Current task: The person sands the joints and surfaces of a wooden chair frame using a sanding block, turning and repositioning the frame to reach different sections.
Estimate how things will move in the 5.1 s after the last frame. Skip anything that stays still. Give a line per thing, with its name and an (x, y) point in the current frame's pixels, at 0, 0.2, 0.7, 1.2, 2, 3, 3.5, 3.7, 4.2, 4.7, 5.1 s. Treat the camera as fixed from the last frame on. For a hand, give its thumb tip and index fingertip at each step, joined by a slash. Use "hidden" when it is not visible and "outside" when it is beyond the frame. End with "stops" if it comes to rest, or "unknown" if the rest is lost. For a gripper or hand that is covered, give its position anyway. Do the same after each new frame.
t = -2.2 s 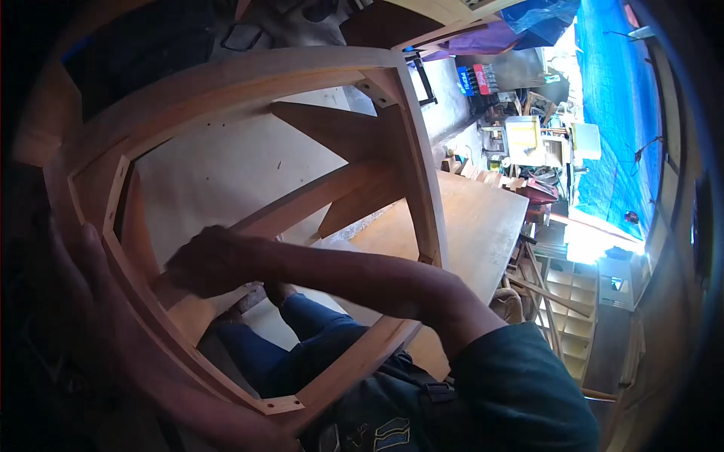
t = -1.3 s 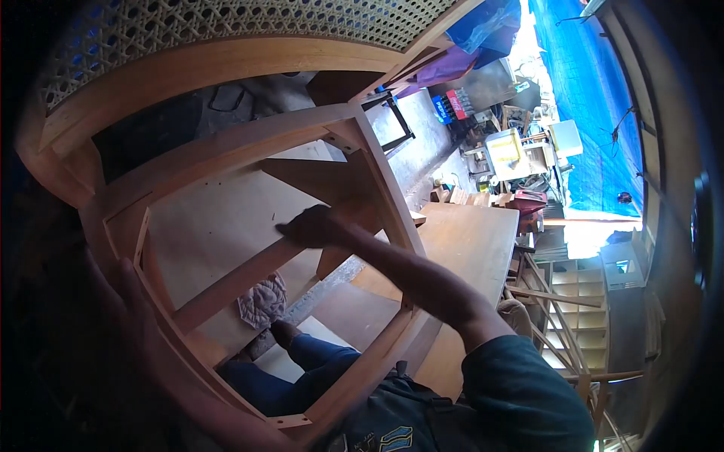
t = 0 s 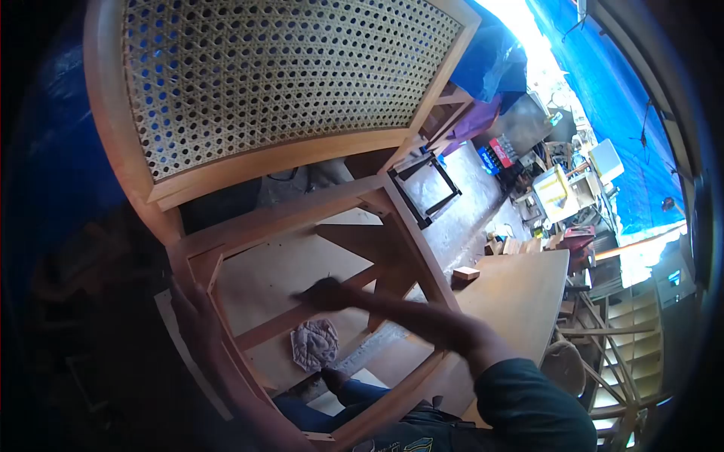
wooden chair frame with cane back: (288, 212) (287, 214) (278, 217) (276, 215) (275, 217) (262, 224) (261, 225) (261, 226) (270, 224) (297, 212) (324, 210)
gray sanding block: (303, 297) (254, 326) (272, 319) (338, 285) (242, 331) (375, 271) (303, 306) (348, 281) (368, 271) (434, 289) (454, 284)
left hand: (194, 286)/(171, 273) (195, 289)/(171, 274) (197, 288)/(170, 276) (196, 288)/(169, 275) (197, 286)/(170, 274) (205, 286)/(169, 273) (208, 286)/(170, 275) (210, 286)/(170, 275) (213, 286)/(174, 274) (261, 280)/(243, 257) (276, 324)/(257, 322)
right hand: (306, 303)/(289, 296) (266, 331)/(259, 324) (281, 329)/(264, 321) (340, 289)/(328, 286) (259, 341)/(238, 331) (382, 280)/(365, 271) (316, 316)/(294, 307) (354, 293)/(337, 286) (369, 271)/(365, 270) (438, 292)/(432, 284) (453, 291)/(444, 282)

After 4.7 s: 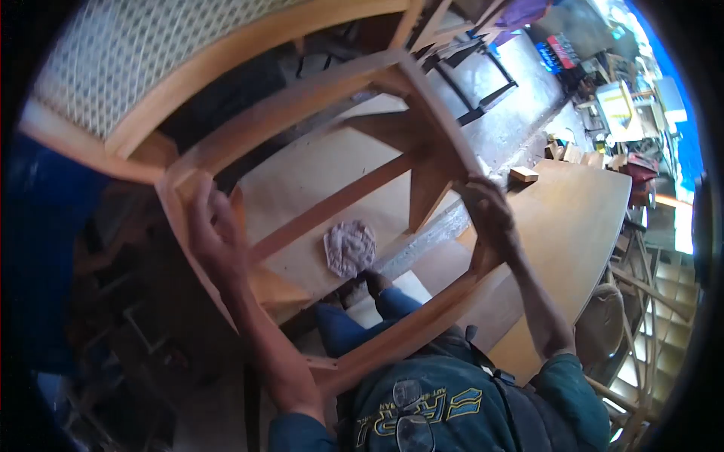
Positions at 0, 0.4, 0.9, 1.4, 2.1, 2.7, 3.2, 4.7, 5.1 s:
wooden chair frame with cane back: (283, 107) (301, 98) (275, 114) (294, 101) (310, 91) (346, 78) (328, 87) (319, 95) (310, 98)
gray sanding block: (469, 194) (495, 191) (500, 188) (501, 185) (498, 181) (493, 178) (487, 181) stops
left hand: (227, 198)/(206, 177) (279, 238)/(263, 237) (288, 235)/(270, 235) (329, 185)/(306, 201) (307, 195)/(287, 203) (420, 166)/(415, 159) (333, 225)/(307, 221) (393, 159)/(392, 161) (334, 203)/(321, 206)
right hand: (474, 199)/(467, 188) (493, 200)/(483, 186) (522, 190)/(505, 177) (523, 186)/(503, 179) (517, 185)/(500, 174) (510, 185)/(498, 176) (503, 186)/(491, 179) stops

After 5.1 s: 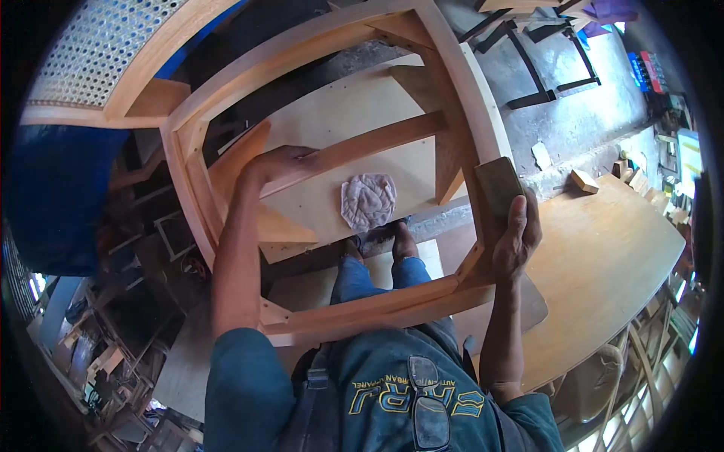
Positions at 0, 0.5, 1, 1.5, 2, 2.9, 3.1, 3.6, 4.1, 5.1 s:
wooden chair frame with cane back: (283, 51) (275, 57) (283, 51) (293, 48) (279, 57) (245, 154) (216, 188) (222, 200) (182, 136) (181, 153)
gray sanding block: (499, 185) (500, 184) (517, 179) (526, 185) (525, 180) (458, 243) (307, 295) (300, 293) (293, 294) (302, 298)
left hand: (322, 161)/(318, 158) (351, 145)/(343, 147) (300, 164)/(303, 161) (264, 164)/(260, 164) (286, 149)/(280, 157) (203, 204)/(203, 196) (200, 205)/(200, 199) (204, 201)/(205, 191) (206, 206)/(206, 197) (202, 224)/(206, 208)
right hand: (521, 197)/(508, 184) (523, 196)/(511, 183) (530, 198)/(539, 183) (529, 191)/(536, 179) (546, 193)/(540, 179) (452, 273)/(468, 256) (310, 313)/(322, 292) (300, 307)/(310, 293) (295, 305)/(301, 293) (309, 313)/(309, 307)

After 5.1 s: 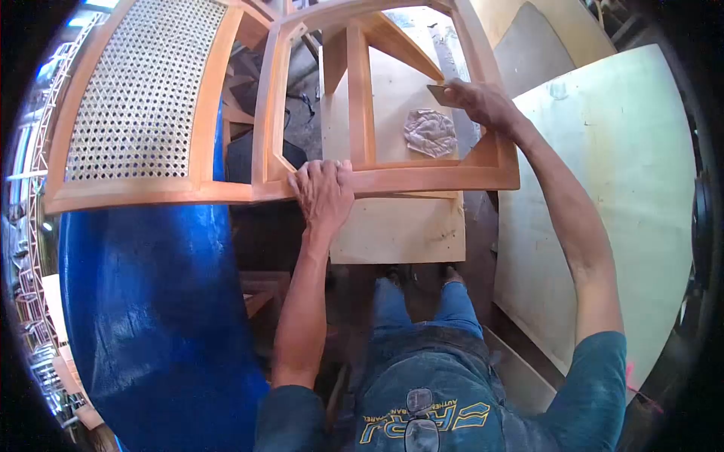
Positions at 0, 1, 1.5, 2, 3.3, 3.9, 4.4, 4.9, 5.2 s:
wooden chair frame with cane back: (271, 102) (241, 104) (241, 101) (249, 99) (269, 83) (273, 79) (269, 93) stops
gray sanding block: (443, 95) (466, 129) (469, 124) (473, 123) (362, 63) (358, 54) (364, 94) (362, 75) (365, 51)
left hand: (345, 168)/(335, 166) (239, 207)/(211, 192) (242, 206)/(216, 198) (269, 216)/(258, 203) (279, 77)/(266, 84) stops
right hand: (462, 97)/(449, 86) (480, 122)/(479, 119) (484, 120)/(483, 118) (485, 125)/(485, 119) (357, 60)/(359, 56) (354, 53)/(357, 55) (357, 88)/(366, 85) (356, 64)/(362, 68) (356, 44)/(357, 50)

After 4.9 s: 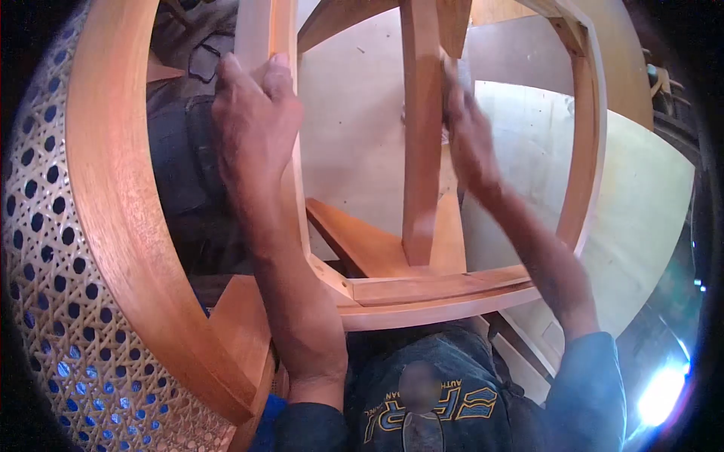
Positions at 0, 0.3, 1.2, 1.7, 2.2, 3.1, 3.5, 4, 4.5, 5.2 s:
wooden chair frame with cane back: (271, 136) (278, 124) (496, 285) (543, 293) (562, 247) (564, 238) (559, 247) (553, 234) (551, 229) (557, 221)
gray sanding block: (446, 85) (440, 28) (540, 334) (515, 189) (469, 201) (435, 204) hidden hidden hidden hidden
left hand: (277, 57)/(232, 67) (273, 56)/(227, 65) (511, 311)/(499, 224) (503, 207)/(515, 183) (455, 202)/(470, 195) (436, 226)/(431, 209) (427, 223)/(420, 207) (423, 230)/(414, 217) (442, 166)/(429, 154) (433, 208)/(427, 198)
right hand: (452, 68)/(436, 61) (436, 13)/(417, 16) (564, 324)/(557, 307) (583, 249)/(599, 235) (577, 228)/(598, 209) (584, 229)/(598, 211) (588, 239)/(605, 222) (586, 235)/(598, 218) stops

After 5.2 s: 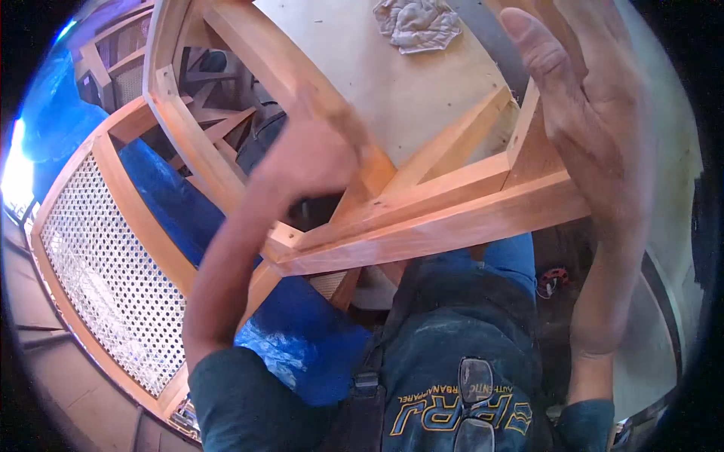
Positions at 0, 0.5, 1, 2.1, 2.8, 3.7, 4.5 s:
wooden chair frame with cane back: (195, 156) (191, 168) (197, 166) (204, 174) (206, 171) (223, 169) (207, 176)
gray sanding block: hidden (302, 105) (297, 88) (336, 127) hidden hidden hidden
left hand: (338, 143)/(343, 133) (289, 115)/(308, 93) (296, 107)/(307, 103) (295, 127)/(324, 121) (340, 152)/(347, 144) (357, 135)/(356, 116) (328, 125)/(326, 103)
right hand: (522, 14)/outside (532, 15)/outside (533, 20)/outside (565, 32)/outside (563, 37)/outside (570, 52)/(566, 1) (573, 125)/(584, 64)

